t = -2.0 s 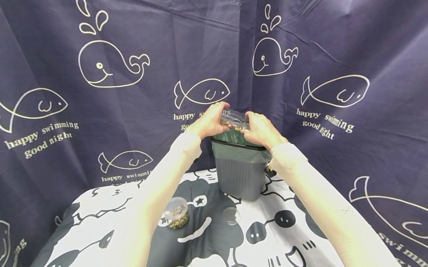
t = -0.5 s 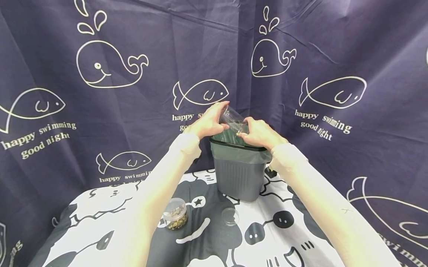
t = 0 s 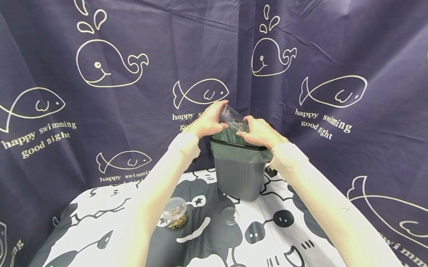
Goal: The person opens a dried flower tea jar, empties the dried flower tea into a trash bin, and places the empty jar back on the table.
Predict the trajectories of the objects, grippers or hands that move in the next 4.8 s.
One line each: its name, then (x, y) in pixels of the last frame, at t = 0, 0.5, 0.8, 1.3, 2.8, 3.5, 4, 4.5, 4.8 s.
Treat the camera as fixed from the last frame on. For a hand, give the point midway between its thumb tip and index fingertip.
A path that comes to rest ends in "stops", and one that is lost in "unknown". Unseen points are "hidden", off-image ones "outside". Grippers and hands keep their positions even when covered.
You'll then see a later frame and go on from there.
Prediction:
tall clear plastic jar: (234, 119) (237, 118) (237, 117) (237, 117) (237, 119) (232, 120) (228, 118) (222, 118) (217, 120)
left hand: (232, 112) (236, 110) (237, 110) (236, 110) (232, 115) (227, 120) (224, 121) (221, 123) (216, 126)
right hand: (246, 126) (248, 127) (247, 128) (248, 128) (252, 121) (246, 118) (239, 114) (232, 113) (228, 112)

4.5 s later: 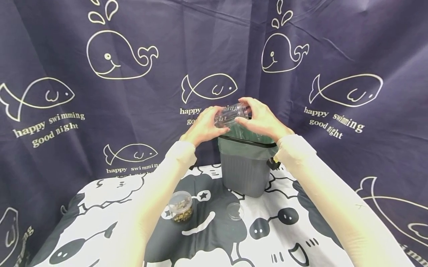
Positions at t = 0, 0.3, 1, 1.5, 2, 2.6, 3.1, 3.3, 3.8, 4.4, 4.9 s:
tall clear plastic jar: (232, 115) (227, 117) (208, 117) (203, 133) (201, 153) (206, 172) (211, 184) (212, 189) (214, 194) (215, 197) (215, 198)
left hand: (230, 119) (225, 122) (212, 123) (209, 139) (209, 160) (216, 180) (220, 192) (221, 196) (223, 202) (224, 206) (223, 207)
right hand: (242, 110) (238, 109) (241, 114) (236, 138) (232, 165) (232, 187) (232, 202) (232, 206) (234, 210) stops

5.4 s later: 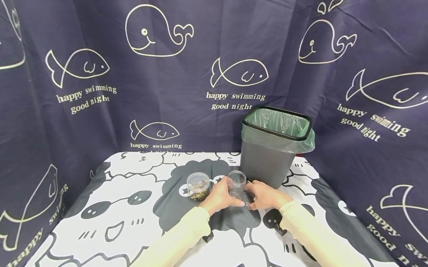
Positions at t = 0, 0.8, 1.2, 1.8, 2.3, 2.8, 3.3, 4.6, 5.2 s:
short lidded jar of dried flower tea: (199, 186) (199, 186) (199, 186) (199, 186) (198, 185) (199, 185) (191, 175) (191, 171) (196, 173)
left hand: (242, 195) (213, 167) (196, 173) (196, 186) (199, 188) (200, 189) (193, 179) (195, 172) (198, 178)
right hand: (252, 200) (254, 166) (233, 156) (220, 156) (214, 159) (212, 160) (210, 161) (201, 164) (200, 166)

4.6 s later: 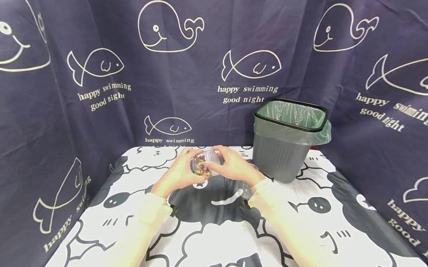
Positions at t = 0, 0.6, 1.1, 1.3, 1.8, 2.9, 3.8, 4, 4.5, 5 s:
left hand: (208, 165) (211, 171) (210, 173) (209, 173) (207, 174) stops
right hand: (214, 157) (212, 160) (211, 161) (210, 162) (208, 164) (212, 156) (210, 158) stops

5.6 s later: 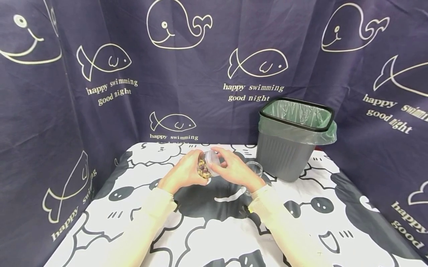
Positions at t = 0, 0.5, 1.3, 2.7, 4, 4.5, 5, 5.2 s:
right hand: (214, 157) (213, 158) (214, 159) (214, 162) (214, 164) stops

